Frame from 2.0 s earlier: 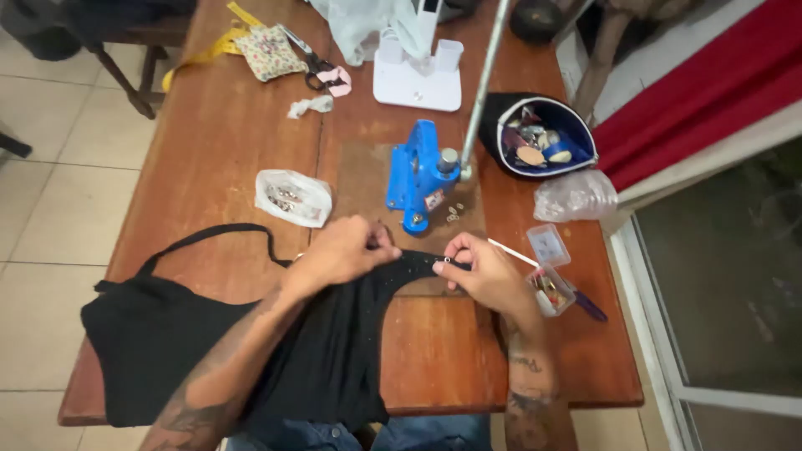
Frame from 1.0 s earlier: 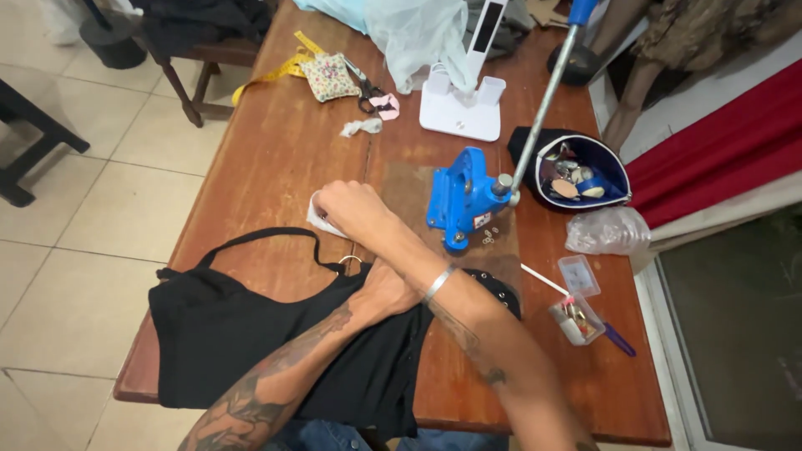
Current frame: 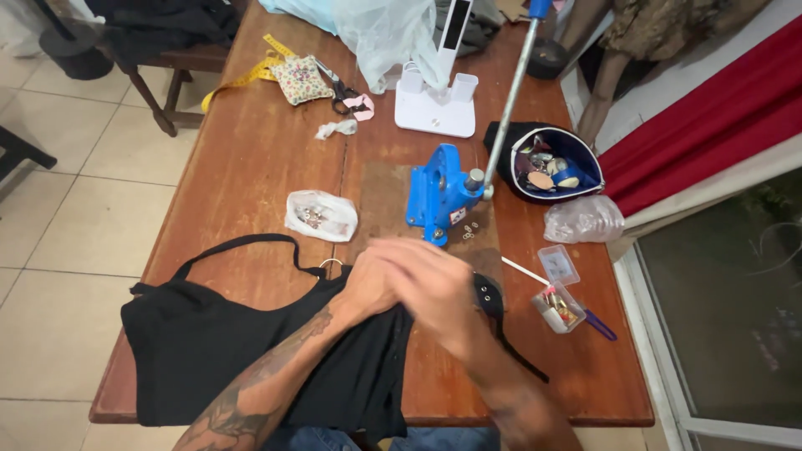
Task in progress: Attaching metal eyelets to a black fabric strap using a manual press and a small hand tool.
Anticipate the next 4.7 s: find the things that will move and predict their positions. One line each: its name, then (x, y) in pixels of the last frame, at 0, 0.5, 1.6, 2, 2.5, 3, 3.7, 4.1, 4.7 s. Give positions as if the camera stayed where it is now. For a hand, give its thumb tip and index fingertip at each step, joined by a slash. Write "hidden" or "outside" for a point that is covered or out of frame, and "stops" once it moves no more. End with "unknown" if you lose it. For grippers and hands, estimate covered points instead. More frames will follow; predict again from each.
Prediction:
black fabric top with straps: (288, 351) (293, 352) (308, 354) stops
left hand: (431, 277)/(419, 270) (429, 274)/(417, 271) (426, 237)/(422, 246) (430, 228)/(419, 241) (427, 224)/(419, 239) (427, 232)/(430, 208) (433, 244)/(436, 229) stops
right hand: (380, 258)/(370, 254) (434, 236)/(454, 225) (442, 240)/(439, 245) (445, 228)/(448, 236) (442, 227)/(444, 235) (439, 225)/(442, 232) (504, 224)/(512, 220) (490, 229)/(500, 222) (496, 230)/(497, 229)

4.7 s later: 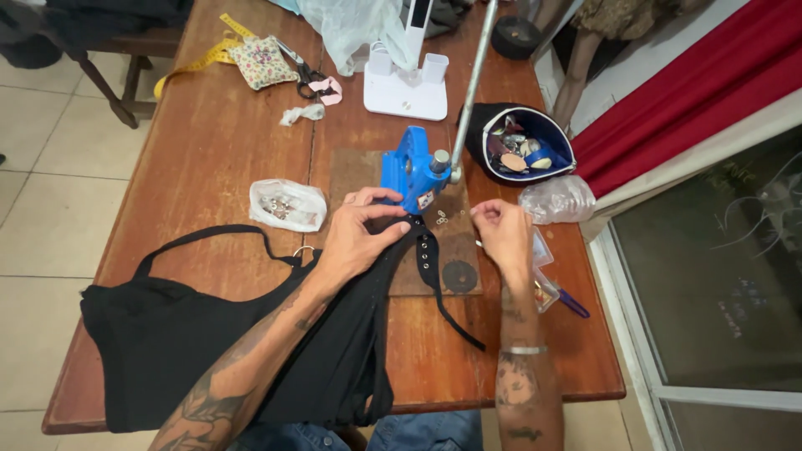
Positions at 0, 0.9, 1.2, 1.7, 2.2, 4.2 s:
right hand: (471, 213)/(473, 212) (418, 219)/(416, 220) (413, 219)/(425, 219) (415, 224)/(417, 220) (559, 84)/(536, 72) outside

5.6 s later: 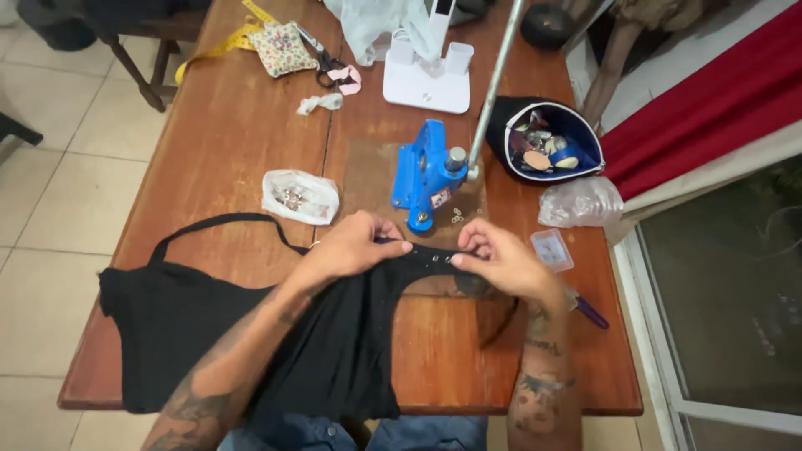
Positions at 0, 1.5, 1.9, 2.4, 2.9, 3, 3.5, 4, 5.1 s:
left hand: (410, 250)/(401, 250) (403, 257)/(381, 261) (408, 259)/(400, 248) (407, 257)/(409, 250) (415, 246)/(411, 249) (414, 234)/(411, 239) (409, 206)/(400, 221) (409, 210)/(394, 217) (420, 229)/(420, 214)
right hand: (455, 261)/(461, 244) (349, 236)/(343, 224) (420, 217)/(430, 222) (437, 250)/(435, 235) (432, 239)/(429, 249) (430, 229)/(428, 238) (427, 209)/(427, 219) (427, 214)/(428, 220) (489, 206)/(491, 202)

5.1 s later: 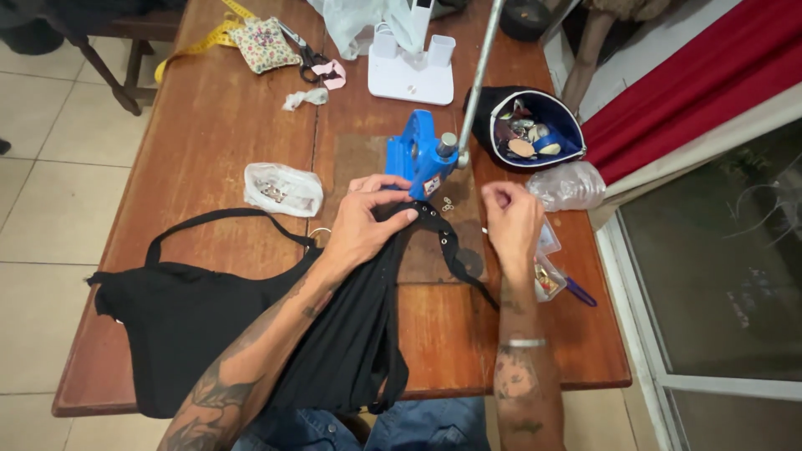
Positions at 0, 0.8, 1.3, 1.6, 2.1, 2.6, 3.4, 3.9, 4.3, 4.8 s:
blue eyelet press with metal lever: (421, 155) (421, 155) (421, 155) (421, 155) (421, 155) (411, 159) (400, 161) (412, 157) (413, 165) (424, 157)
left hand: (414, 217)/(414, 202) (417, 219)/(417, 199) (416, 222)/(416, 199) (417, 221)/(415, 192) (415, 224)/(413, 200) (416, 219)/(415, 202) (414, 220)/(415, 205) (418, 222)/(417, 207) (415, 218)/(415, 203) (399, 212)/(397, 189)
right hand: (480, 193)/(481, 190) (422, 208)/(419, 203) (413, 207)/(428, 211) (417, 207)/(431, 209) (457, 179)/(465, 161) outside (486, 393)/(466, 383) (458, 413)/(443, 389) (523, 208)/(553, 245) (523, 32)/(525, 4)

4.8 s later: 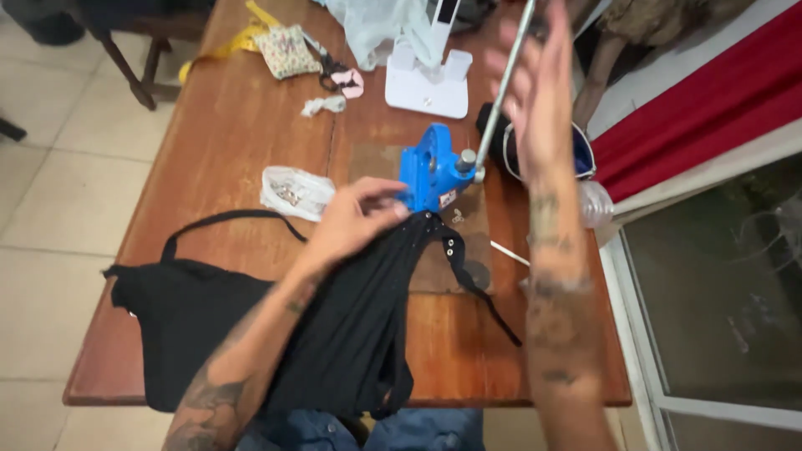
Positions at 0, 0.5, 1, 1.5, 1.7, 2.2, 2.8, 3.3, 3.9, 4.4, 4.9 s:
black fabric top with straps: (288, 326) (300, 328) (297, 331) (293, 332) (292, 331) (289, 333) (292, 338) (290, 337) (286, 339) stops
small white plastic bag of eyelets: (297, 193) (297, 193) (297, 193) (297, 193) (297, 193) (297, 193) (297, 193) (297, 193) (280, 203) (282, 203) (275, 212)
small metal die pin: hidden hidden hidden (430, 259) (422, 264) (422, 212) (421, 216) (426, 225) stops
left hand: (409, 220)/(408, 197) (406, 207)/(403, 217) (409, 233)/(405, 239) (406, 296)/(412, 287) (407, 296)/(411, 283) (405, 294)/(406, 281) (409, 262)/(419, 212) (408, 266)/(395, 241) (397, 290)/(396, 269) (399, 293)/(395, 275) (396, 284)/(391, 268)
right hand: (539, 52)/(542, 25) (434, 209)/(432, 208) (439, 241)/(445, 247) (434, 278)/(444, 269) (427, 273)/(440, 263) (425, 221)/(429, 216) (429, 222)/(431, 219) (442, 246)/(447, 246) (285, 194)/(282, 195) (292, 200)/(289, 200) (277, 212)/(270, 212)

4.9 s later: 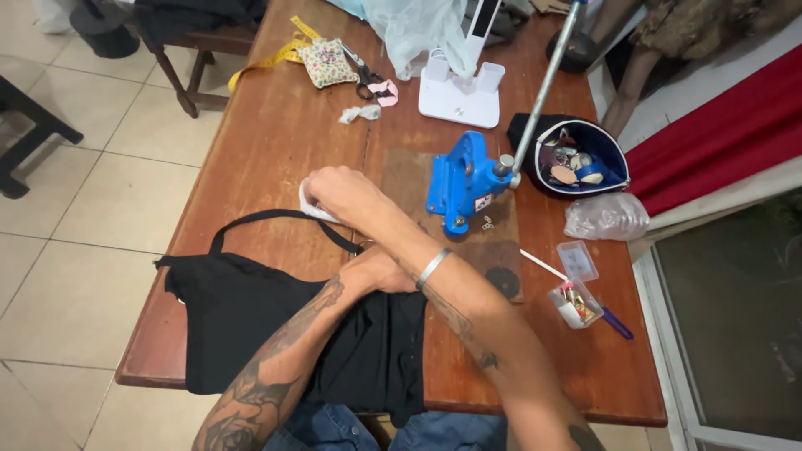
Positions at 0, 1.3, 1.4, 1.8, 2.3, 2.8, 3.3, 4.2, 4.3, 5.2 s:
black fabric top with straps: (311, 328) (310, 327) (310, 327) (311, 325) (311, 325) (318, 326) (326, 323) stops
left hand: (424, 280)/(419, 265) (425, 279)/(421, 260) (428, 280)/(422, 263) (437, 295)/(427, 280) (442, 294)/(434, 276) (438, 296)/(443, 275) (440, 268)/(429, 263) (445, 204)/(431, 218) (445, 205)/(432, 218) (463, 229)/(462, 215)
right hand: (317, 203)/(311, 203) (315, 195)/(307, 199) (316, 195)/(306, 201) (382, 232)/(383, 221) (457, 222)/(482, 207) (477, 255)/(479, 238) (484, 251)/(472, 256) (467, 213)/(470, 212) (467, 213)/(471, 214) (517, 217)/(531, 207)

